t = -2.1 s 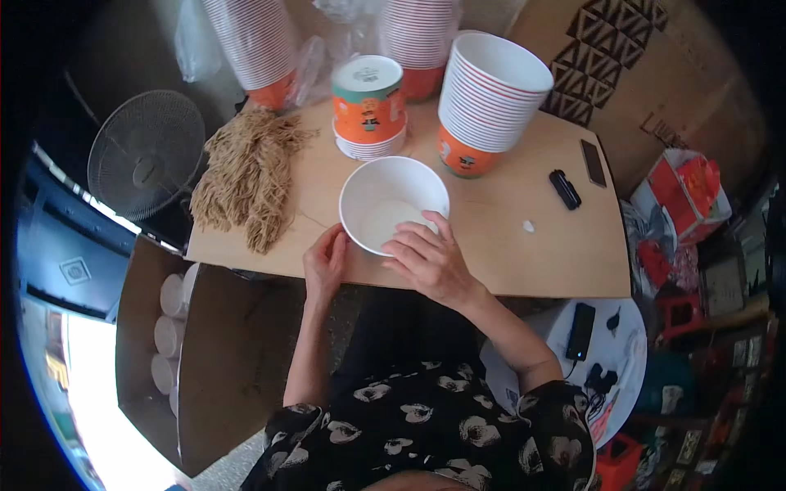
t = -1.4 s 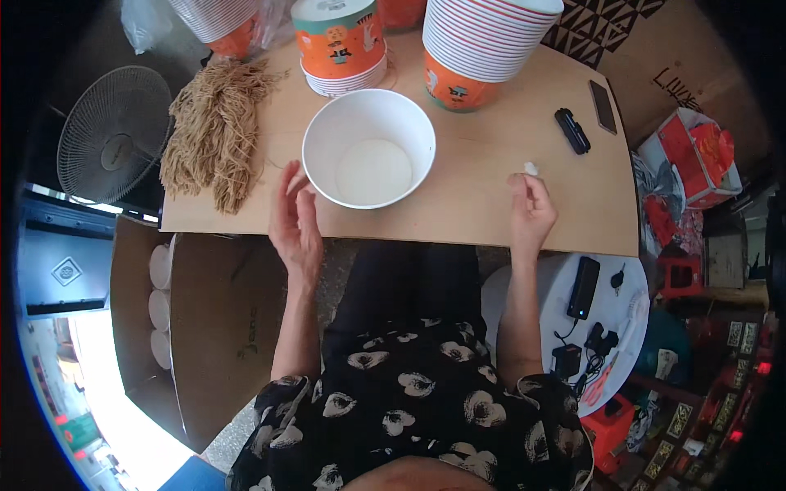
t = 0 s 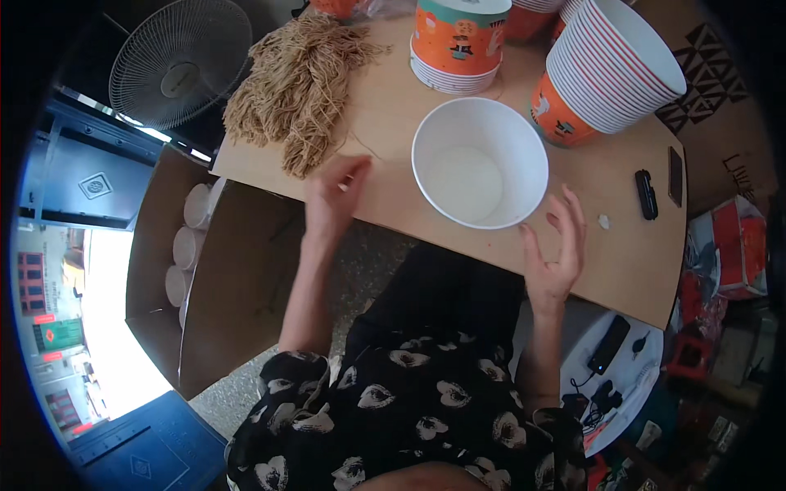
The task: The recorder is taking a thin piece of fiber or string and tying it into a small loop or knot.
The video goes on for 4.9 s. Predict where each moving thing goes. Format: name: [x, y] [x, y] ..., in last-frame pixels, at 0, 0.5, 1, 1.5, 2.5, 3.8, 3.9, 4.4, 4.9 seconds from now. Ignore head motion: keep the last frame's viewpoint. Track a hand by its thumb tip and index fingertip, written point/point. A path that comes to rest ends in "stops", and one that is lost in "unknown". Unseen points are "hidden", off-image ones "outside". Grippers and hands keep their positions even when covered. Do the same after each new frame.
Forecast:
single strand of tan twine: [360, 141] [350, 124] [447, 254] [443, 240] [438, 229] [487, 280] [483, 282] [469, 309] [506, 301]
left hand: [366, 169]/[367, 160] [371, 164]/[372, 156] [448, 262]/[448, 261] [497, 285]/[503, 281] [503, 279]/[510, 281] [365, 254]/[363, 254] [347, 245]/[346, 254] [391, 255]/[385, 257] [514, 280]/[519, 267]
right hand: [532, 220]/[552, 203] [473, 272]/[474, 264] [456, 268]/[454, 252] [604, 247]/[610, 241] [524, 284]/[525, 289] [632, 320]/[626, 319] [622, 323]/[618, 319] [576, 305]/[579, 297] [603, 221]/[610, 213]

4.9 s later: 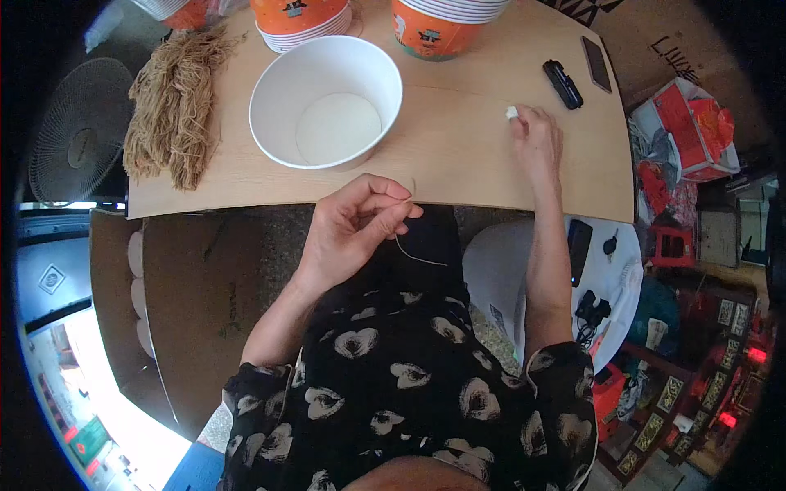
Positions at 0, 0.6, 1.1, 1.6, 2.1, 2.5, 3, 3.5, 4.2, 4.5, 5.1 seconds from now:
single strand of tan twine: [398, 236] [399, 227] [391, 223] [396, 225] [424, 219] [430, 208] [415, 224] [394, 203] [392, 160] [381, 155] [399, 138]
left hand: [403, 210]/[406, 194] [393, 207]/[399, 195] [384, 209]/[390, 195] [391, 217]/[393, 214] [423, 202]/[424, 205] [430, 179]/[437, 182] [413, 204]/[419, 201] [382, 206]/[385, 192] [348, 168]/[343, 146] [343, 147]/[349, 127] [375, 117]/[371, 121]
right hand: [513, 120]/[520, 110] [462, 170]/[419, 204] [424, 193]/[426, 216] [419, 200]/[421, 204] [449, 175]/[451, 186] [465, 182]/[455, 175] [427, 194]/[425, 184] [406, 214]/[403, 208] [397, 171]/[405, 167] [386, 165]/[392, 160] [411, 138]/[408, 120]

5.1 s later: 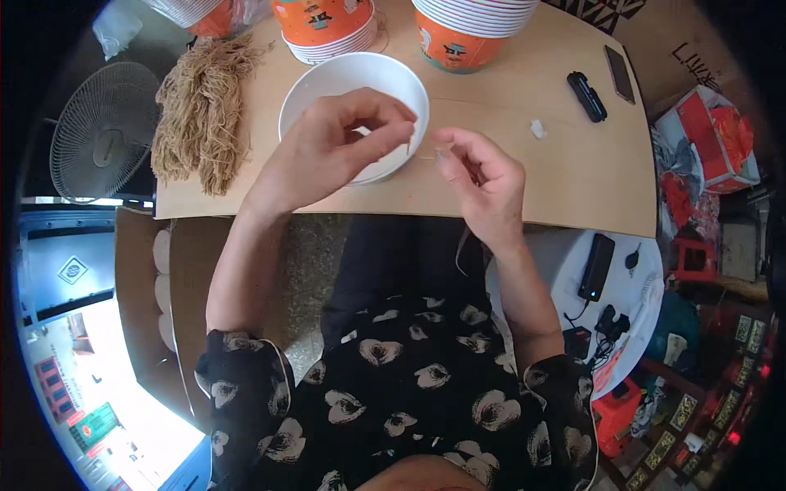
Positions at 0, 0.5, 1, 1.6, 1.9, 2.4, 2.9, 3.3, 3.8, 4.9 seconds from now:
single strand of tan twine: [426, 155] [447, 131] [466, 143] [459, 139] [457, 137] [440, 142] [433, 142] [437, 140] [435, 139] [459, 148]
left hand: [403, 134]/[399, 137] [440, 125]/[446, 137] [450, 149]/[451, 153] [438, 140]/[448, 156] [435, 145]/[446, 156] [424, 156]/[433, 133] [423, 150]/[428, 133] [420, 146]/[421, 136] [420, 139]/[425, 144] [435, 147]/[439, 152]
right hand: [438, 155]/[436, 137] [461, 137]/[455, 130] [482, 134]/[476, 134] [480, 135]/[475, 129] [474, 130]/[466, 126] [458, 137]/[444, 136] [444, 139]/[440, 144] [450, 135]/[439, 144] [458, 116]/[452, 99] [487, 128]/[476, 126]

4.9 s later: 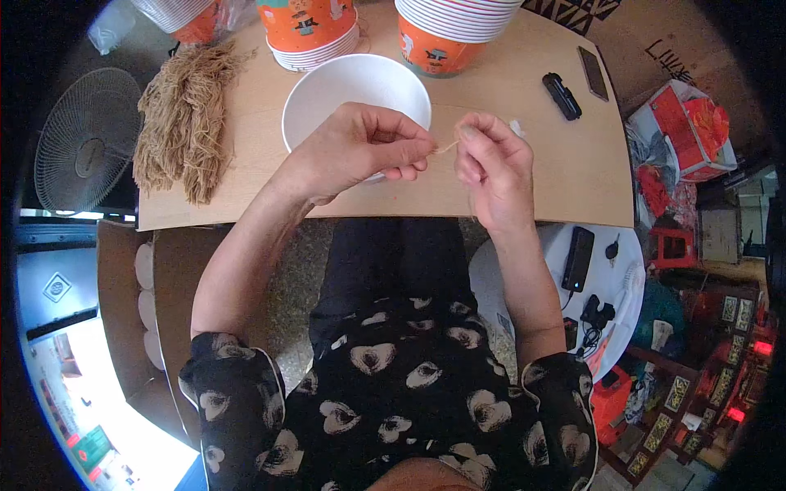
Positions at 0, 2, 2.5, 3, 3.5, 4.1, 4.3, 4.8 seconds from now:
single strand of tan twine: [446, 147] [443, 146] [446, 138] [444, 140] [440, 146] [439, 151] [431, 150] [428, 149]
left hand: [424, 147]/[427, 152] [424, 134]/[424, 150] [434, 130]/[435, 159] [430, 156]/[439, 155] [422, 155]/[428, 150] [427, 160]/[437, 148] [423, 157]/[430, 139] [416, 153]/[417, 144]
right hand: [473, 128]/[462, 126] [466, 134]/[460, 145] [471, 131]/[467, 129] [466, 129]/[452, 128] [457, 131]/[450, 127] [450, 144]/[441, 152] [441, 148]/[435, 155] [441, 151]/[441, 162]

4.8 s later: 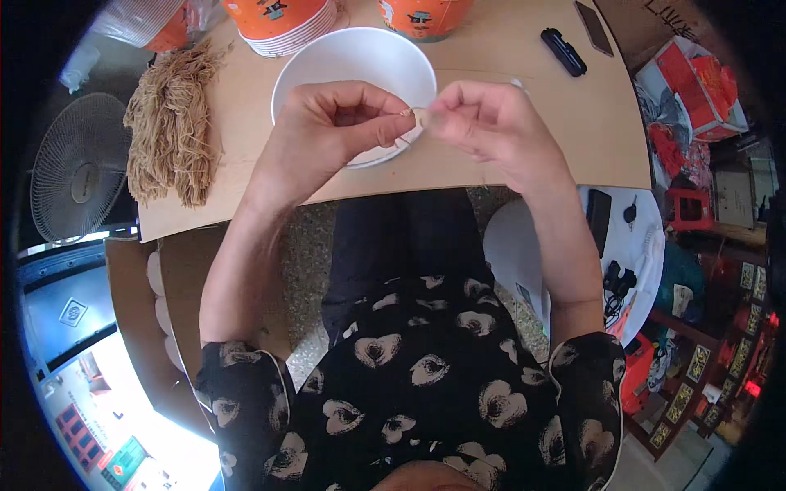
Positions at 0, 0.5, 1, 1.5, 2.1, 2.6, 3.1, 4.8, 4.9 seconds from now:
single strand of tan twine: [415, 118] [418, 116] [422, 123] [426, 116] [438, 126] [442, 120] [452, 119] [472, 107] [474, 107]
left hand: [402, 124]/[403, 114] [400, 116]/[408, 117] [412, 119]/[416, 121] [416, 122]/[423, 118] [427, 126]/[432, 124] [428, 125]/[431, 125] [430, 113]/[438, 112] [455, 97]/[464, 114] [454, 99]/[462, 116]
right hand: [429, 118]/[432, 130] [431, 116]/[424, 97] [429, 112]/[426, 99] [463, 105]/[465, 88] [493, 95]/[470, 82] [457, 120]/[452, 119] [468, 108]/[452, 111] [498, 92]/[490, 92] [497, 92]/[490, 92]

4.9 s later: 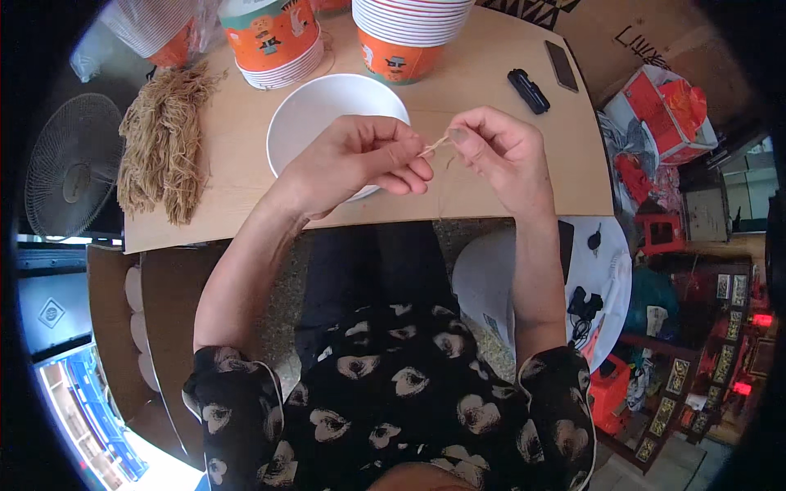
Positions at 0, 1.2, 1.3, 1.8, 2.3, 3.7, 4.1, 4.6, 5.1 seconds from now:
single strand of tan twine: [434, 147] [404, 153] [404, 153] [397, 161] [394, 153] [408, 148] [405, 155] [408, 149] [408, 148]
left hand: [417, 141]/[424, 156] [392, 169]/[401, 160] [390, 168]/[400, 156] [385, 166]/[386, 141] [382, 157]/[390, 143] [385, 136]/[405, 143] [384, 137]/[401, 144] [388, 150]/[404, 157] [385, 132]/[405, 138]
right hand: [454, 134]/[448, 134] [415, 137]/[406, 142] [414, 139]/[406, 145] [404, 148]/[397, 157] [400, 144]/[395, 155] [427, 135]/[429, 143] [431, 152]/[427, 156] [434, 140]/[426, 148] [442, 124]/[432, 128]

